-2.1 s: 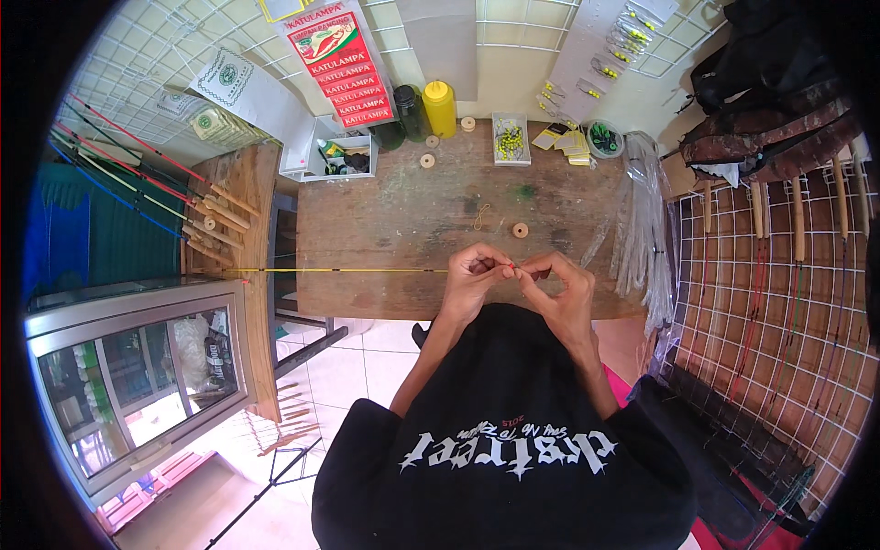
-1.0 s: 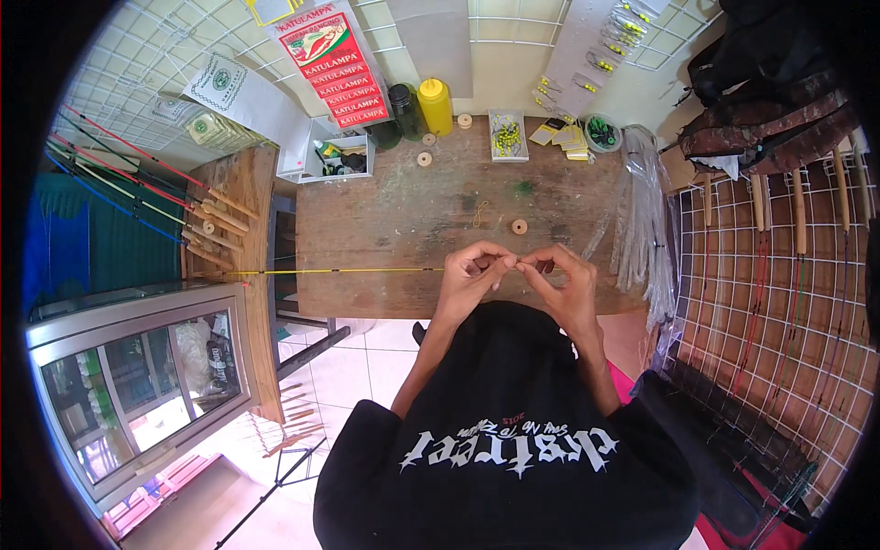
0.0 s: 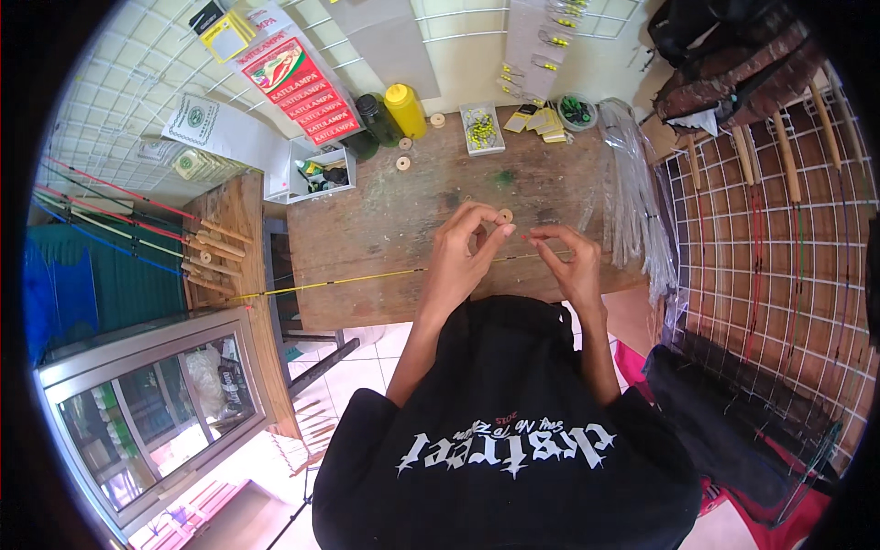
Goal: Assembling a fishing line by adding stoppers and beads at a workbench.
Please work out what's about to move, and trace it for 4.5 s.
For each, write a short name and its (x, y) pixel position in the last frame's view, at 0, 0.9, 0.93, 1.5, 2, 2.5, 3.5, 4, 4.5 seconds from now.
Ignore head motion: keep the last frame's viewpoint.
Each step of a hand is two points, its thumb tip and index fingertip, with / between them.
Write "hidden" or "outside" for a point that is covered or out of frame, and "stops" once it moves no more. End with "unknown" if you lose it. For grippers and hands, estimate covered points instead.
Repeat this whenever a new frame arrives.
thin clear fishing line: (520, 232) (525, 243) (524, 241) (481, 253) (467, 250) (490, 224) (520, 205) (571, 205) (572, 200)
left hand: (509, 229)/(500, 224) (531, 225)/(526, 224) (530, 225)/(524, 223) (453, 243)/(452, 245) (416, 247)/(418, 247) (432, 221)/(436, 221) (480, 193)/(478, 184) (557, 221)/(559, 217) (509, 222)/(512, 227)
right hand: (538, 243)/(538, 233) (525, 261)/(525, 244) (524, 260)/(523, 243) (507, 257)/(509, 252) (514, 251)/(511, 245) (540, 231)/(538, 226) (561, 212)/(560, 207) (586, 194)/(583, 186) (635, 178)/(633, 170)

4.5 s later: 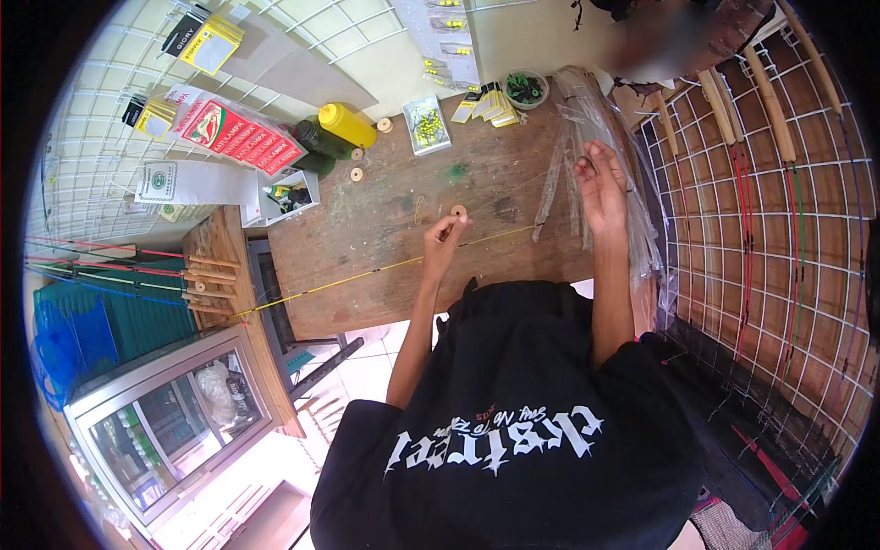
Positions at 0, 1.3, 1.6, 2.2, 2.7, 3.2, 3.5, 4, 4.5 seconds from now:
thin clear fishing line: (525, 187) (530, 240) (532, 236) (545, 226) (534, 228) (535, 233) (535, 227) stops
left hand: (464, 218)/(470, 222) (514, 250)/(512, 255) (506, 245)/(505, 243) (542, 225)/(541, 221) (542, 204)/(544, 199) (531, 242)/(529, 236) (531, 235)/(529, 229) (537, 233)/(536, 226) (536, 234)/(539, 226)
right hand: (592, 153)/(589, 144) (563, 221)/(554, 218) (574, 221)/(569, 213) (540, 234)/(536, 232) (529, 248)/(528, 245) (547, 234)/(544, 226) (544, 232)/(539, 226) stops

